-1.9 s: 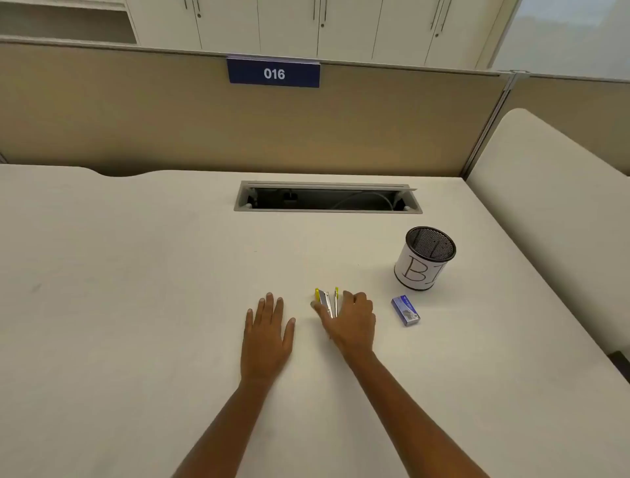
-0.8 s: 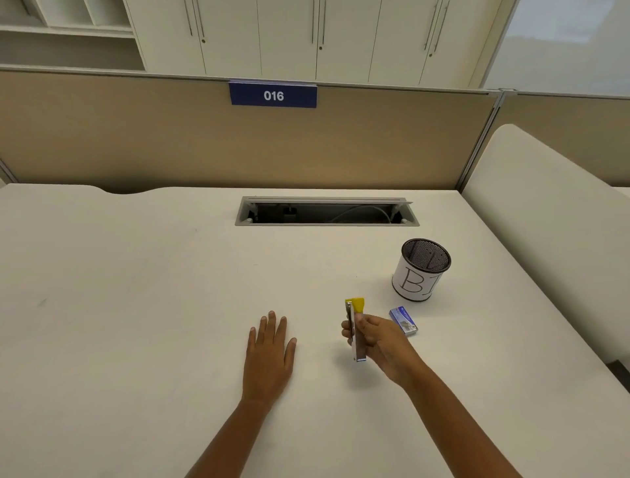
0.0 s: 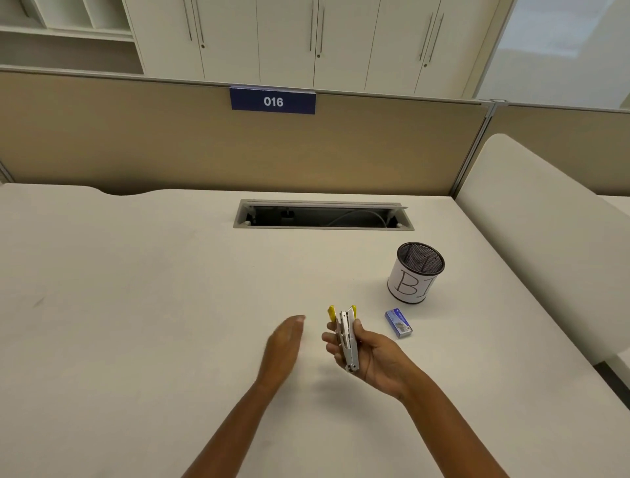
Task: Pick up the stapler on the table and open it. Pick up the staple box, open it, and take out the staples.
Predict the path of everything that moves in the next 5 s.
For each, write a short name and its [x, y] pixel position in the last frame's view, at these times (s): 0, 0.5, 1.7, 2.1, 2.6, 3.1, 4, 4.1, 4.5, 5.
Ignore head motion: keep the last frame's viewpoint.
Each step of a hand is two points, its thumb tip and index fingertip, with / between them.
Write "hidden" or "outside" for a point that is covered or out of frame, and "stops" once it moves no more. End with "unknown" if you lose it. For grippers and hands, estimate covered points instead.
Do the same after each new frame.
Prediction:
silver stapler with yellow tips: [346, 338] [334, 337] [327, 342] [330, 348] [336, 349] [332, 342] [321, 334] [320, 335] [322, 342] [328, 352]
left hand: [300, 320]/[308, 318] [322, 309]/[341, 320] [308, 314]/[333, 320] [319, 310]/[338, 326] [317, 314]/[339, 333] [304, 318]/[322, 322] [285, 287]/[304, 291] [285, 287]/[306, 291] [295, 287]/[316, 295] [305, 289]/[329, 296]
right hand: [352, 320]/[326, 329] [336, 322]/[314, 342] [337, 324]/[340, 323] [326, 315]/[327, 310] [332, 310]/[336, 313] [344, 301]/[346, 310] [337, 373]/[332, 356] [336, 375]/[333, 358] [334, 347]/[329, 335] [321, 314]/[313, 289]

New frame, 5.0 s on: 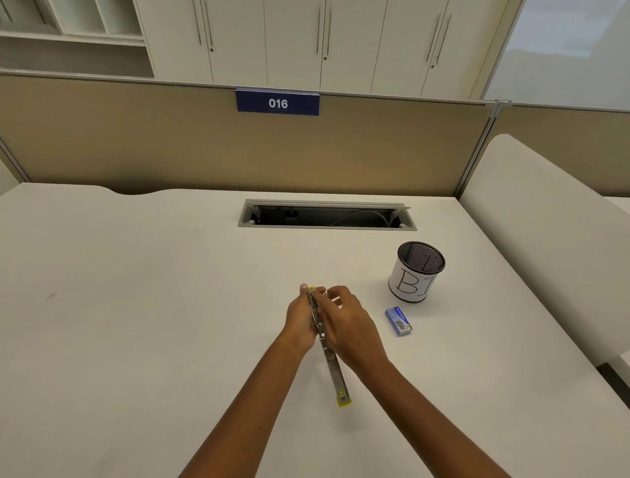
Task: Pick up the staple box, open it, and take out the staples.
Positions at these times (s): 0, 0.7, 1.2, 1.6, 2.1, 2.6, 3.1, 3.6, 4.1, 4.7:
silver stapler with yellow tips: [327, 347] [327, 355] [332, 361] [332, 359] [326, 356] [322, 341] [334, 349] [335, 349] [340, 323] [350, 326]
left hand: [306, 285]/[329, 293] [311, 293]/[332, 299] [316, 296]/[336, 304] [316, 295]/[336, 303] [304, 295]/[325, 303] [304, 294]/[324, 302] [306, 292]/[328, 298] [307, 290]/[328, 291] [304, 296]/[333, 287] [301, 301]/[327, 293]
right hand: [320, 309]/[313, 285] [324, 324]/[318, 313] [330, 336]/[325, 327] [330, 327]/[323, 310] [320, 341]/[320, 332] [321, 336]/[317, 330] [330, 332]/[330, 332] [327, 336]/[325, 342] [341, 318]/[338, 314] [352, 321]/[348, 320]

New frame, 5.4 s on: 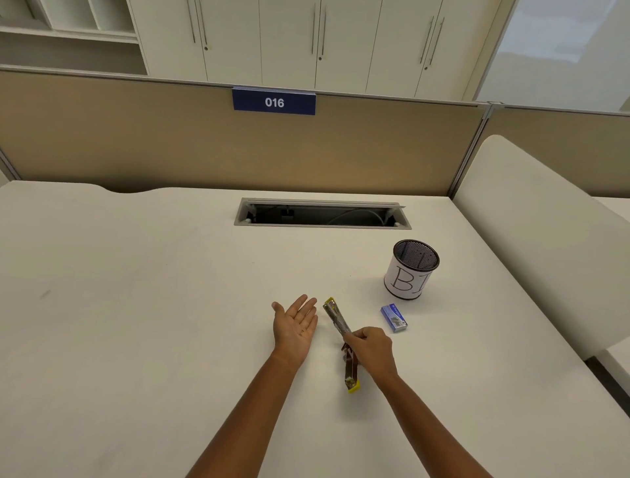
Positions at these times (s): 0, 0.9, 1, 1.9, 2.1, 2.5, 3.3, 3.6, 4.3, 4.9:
silver stapler with yellow tips: [345, 342] [320, 338] [321, 336] [325, 333] [327, 330] [326, 330] [327, 338] [328, 340] [339, 362] [339, 362]
small blue staple box: [394, 317] [394, 317] [394, 317] [394, 317] [394, 317] [394, 317] [394, 317] [390, 312] [363, 301] [349, 299]
left hand: [279, 300]/[311, 298] [310, 294]/[324, 305] [311, 293]/[326, 304] [313, 292]/[327, 300] [318, 292]/[328, 303] [320, 299]/[316, 309] [316, 306]/[310, 310] [317, 311]/[305, 308] [338, 283]/[341, 283] [336, 285]/[350, 286]
right hand: [346, 337]/[347, 346] [328, 332]/[317, 327] [325, 327]/[317, 321] [404, 265]/[402, 267] [421, 247]/[422, 250] [424, 248]/[421, 246] [351, 318]/[346, 312] [391, 316]/[390, 307] [360, 308]/[366, 297] [335, 296]/[348, 285]

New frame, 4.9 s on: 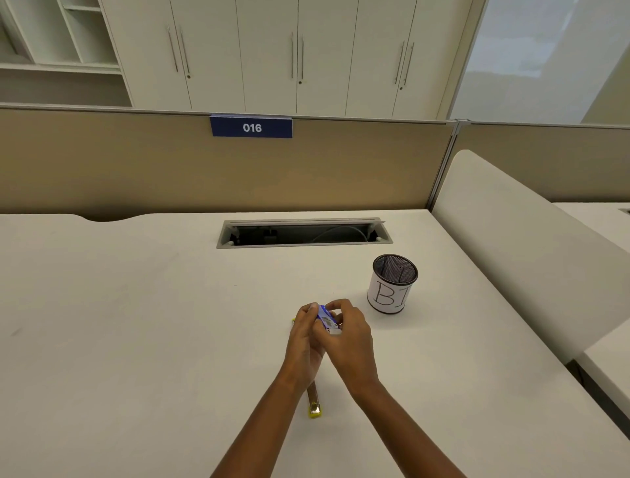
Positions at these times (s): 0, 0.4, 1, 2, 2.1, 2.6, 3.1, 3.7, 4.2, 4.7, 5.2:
small blue staple box: [328, 318] [313, 318] [309, 316] [310, 316] [310, 315] [313, 318] [317, 321] [323, 322] [317, 324] [316, 320] [321, 322]
thin strip of silver staples: hidden hidden hidden [346, 323] [353, 342] [346, 359] hidden hidden hidden hidden hidden
left hand: [315, 305]/[329, 304] [296, 301]/[311, 301] [287, 305]/[303, 299] [287, 307]/[300, 303] [288, 306]/[301, 303] [293, 308]/[304, 301] [302, 307]/[316, 307] [308, 311]/[323, 310] [305, 307]/[315, 315] [301, 302]/[317, 306] [310, 306]/[324, 315]
right hand: [314, 316]/[327, 304] [309, 330]/[313, 311] [323, 323]/[321, 316] [347, 321]/[348, 320] [345, 326]/[345, 321] [320, 329]/[315, 330] [320, 330]/[318, 333] [323, 331]/[328, 331] [326, 321]/[324, 327] [317, 330]/[319, 329] [322, 327]/[324, 327]

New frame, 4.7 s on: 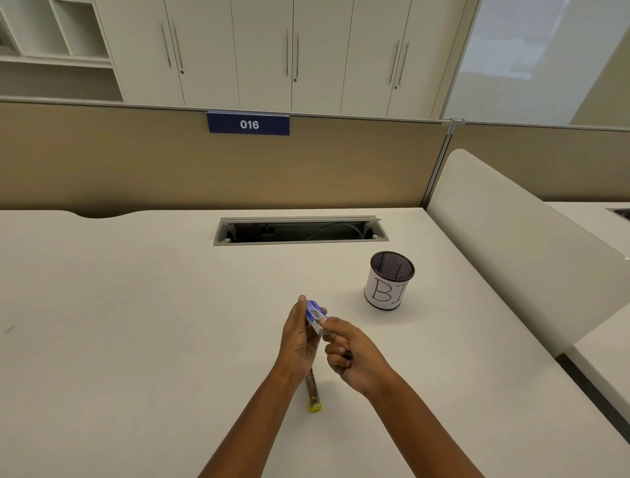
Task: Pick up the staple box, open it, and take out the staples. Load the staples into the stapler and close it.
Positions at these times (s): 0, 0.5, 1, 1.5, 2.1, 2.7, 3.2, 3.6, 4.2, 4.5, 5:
silver stapler with yellow tips: [311, 381] [311, 381] [311, 381] [311, 381] [311, 381] [311, 360] [326, 368] [334, 371] stops
small blue staple box: [316, 315] [321, 317] [328, 316] [359, 322] [381, 333] stops
thin strip of silver staples: hidden hidden hidden hidden hidden hidden hidden [328, 322] [316, 315] [320, 319] [322, 323]
left hand: [300, 298]/[316, 302] [310, 302]/[323, 311] [320, 303]/[334, 307] [328, 307]/[334, 315] [281, 331]/[296, 326] [306, 349]/[313, 346] [320, 354]/[321, 352] [314, 355]/[322, 349] [312, 314]/[315, 315] [316, 317]/[323, 315] [310, 346]/[316, 325]
right hand: [317, 325]/[319, 324] [322, 322]/[324, 323] [316, 330]/[322, 299] [344, 337]/[355, 307] [371, 351]/[378, 320] [367, 340]/[349, 330] [341, 333]/[334, 332] [330, 320]/[325, 320] [318, 315]/[315, 315] [318, 324]/[319, 320] [322, 332]/[317, 323]

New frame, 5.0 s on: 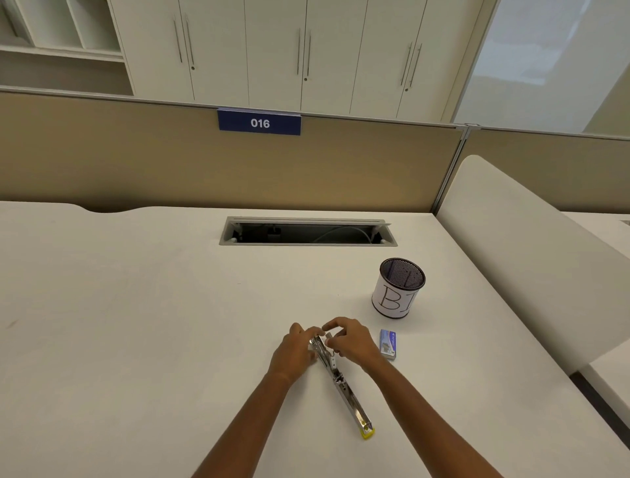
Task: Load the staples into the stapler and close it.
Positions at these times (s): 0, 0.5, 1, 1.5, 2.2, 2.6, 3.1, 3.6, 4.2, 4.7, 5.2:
silver stapler with yellow tips: [341, 384] [342, 388] [349, 392] [346, 391] [344, 389] [345, 390] [335, 383] [329, 378] [320, 368] [331, 378] [343, 389]
thin strip of silver staples: [330, 331] [332, 336] [334, 339] [327, 356] [335, 368] [326, 363] [327, 368] [328, 368] [322, 368] hidden hidden
left hand: [316, 354]/[322, 332] [301, 346]/[311, 347] [311, 346]/[317, 340] [308, 348]/[311, 340] [297, 353]/[305, 342] [298, 356]/[304, 345] [297, 357]/[304, 348] stops
right hand: [328, 340]/[323, 330] [328, 346]/[323, 339] [334, 343]/[330, 340] [327, 363]/[327, 356] [340, 376]/[335, 370] [332, 366]/[324, 360] [339, 373]/[330, 363] [334, 372]/[330, 364] [328, 371]/[324, 369] [332, 374]/[328, 360] [333, 394]/[325, 357]

